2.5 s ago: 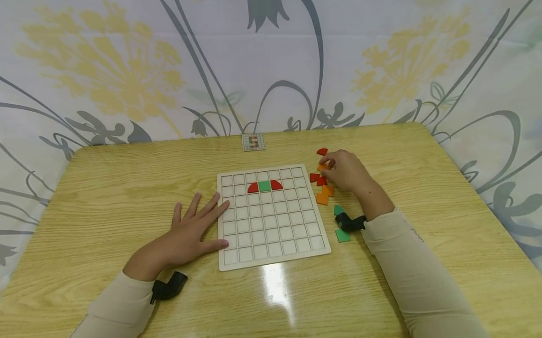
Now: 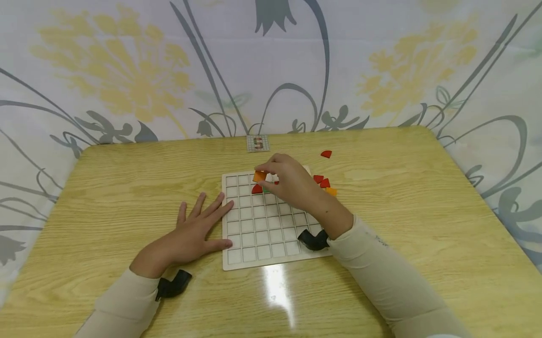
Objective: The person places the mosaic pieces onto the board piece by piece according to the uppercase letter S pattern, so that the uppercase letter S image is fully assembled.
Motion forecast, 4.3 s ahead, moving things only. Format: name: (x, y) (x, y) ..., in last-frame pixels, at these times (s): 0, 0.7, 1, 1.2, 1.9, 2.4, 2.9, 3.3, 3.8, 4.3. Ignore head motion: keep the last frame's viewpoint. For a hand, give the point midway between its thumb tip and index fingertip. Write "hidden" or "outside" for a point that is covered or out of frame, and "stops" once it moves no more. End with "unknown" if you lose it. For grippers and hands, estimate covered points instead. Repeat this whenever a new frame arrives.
orange square tile: (260, 176) (257, 198) stops
right hand: (260, 179) (256, 199) stops

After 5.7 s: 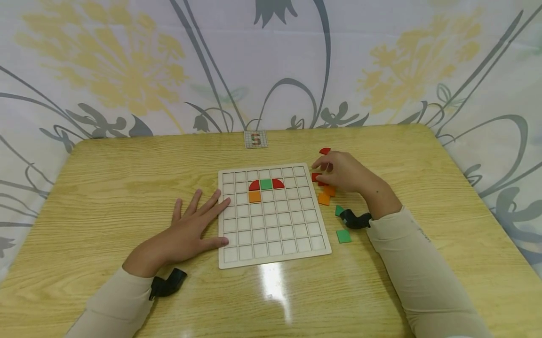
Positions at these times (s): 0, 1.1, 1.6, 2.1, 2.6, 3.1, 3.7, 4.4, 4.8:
red quarter-circle tile: (315, 177) (316, 176) (316, 176) (317, 175) (316, 176) (317, 171) (310, 169) (289, 183) (273, 186)
right hand: (316, 174) (314, 177) (314, 178) (316, 178) (318, 175) (317, 171) (312, 171) (293, 185) (278, 189)

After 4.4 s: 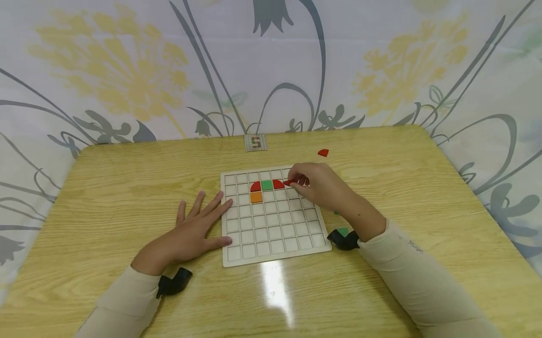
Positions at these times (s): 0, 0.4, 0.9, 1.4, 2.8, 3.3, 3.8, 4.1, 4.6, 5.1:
red quarter-circle tile: (289, 182) (273, 185) (259, 193) (256, 206) stops
right hand: (292, 185) (278, 189) (264, 196) (261, 206) (260, 207) (259, 208) (260, 209) (259, 209) (259, 209) (265, 197)

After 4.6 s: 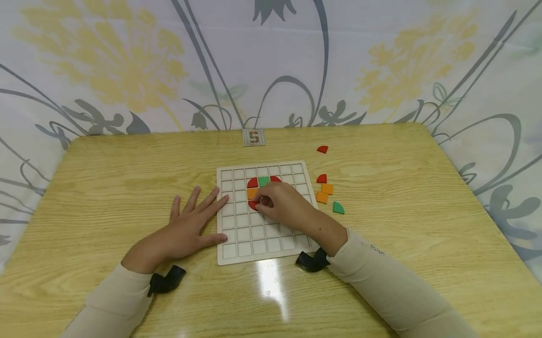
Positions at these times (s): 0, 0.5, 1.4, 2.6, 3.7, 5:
orange square tile: (327, 189) (327, 189) (327, 189) (327, 189) (326, 189) (286, 191)
right hand: (256, 207) (263, 195) (319, 151) (328, 181) (326, 192) (286, 193)

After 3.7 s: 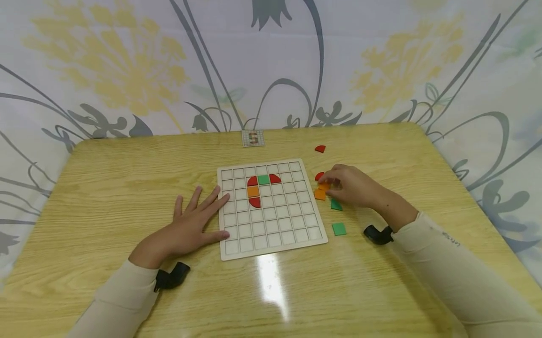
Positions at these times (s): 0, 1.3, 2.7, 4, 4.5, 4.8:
orange square tile: (324, 187) (285, 189) (270, 201) stops
right hand: (324, 190) (286, 192) (272, 201) stops

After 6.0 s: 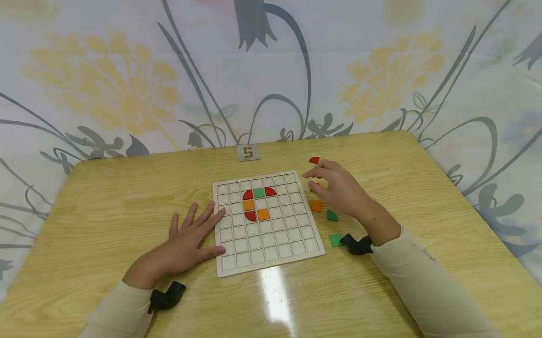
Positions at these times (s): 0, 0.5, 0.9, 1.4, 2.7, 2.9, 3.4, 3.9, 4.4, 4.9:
red quarter-circle tile: (314, 160) (314, 160) (314, 160) (313, 160) (320, 167) (320, 168) (319, 171) (312, 167) (298, 169) (285, 173)
right hand: (309, 182) (318, 167) (316, 161) (315, 161) (320, 169) (319, 171) (319, 174) (313, 169) (299, 171) (287, 174)

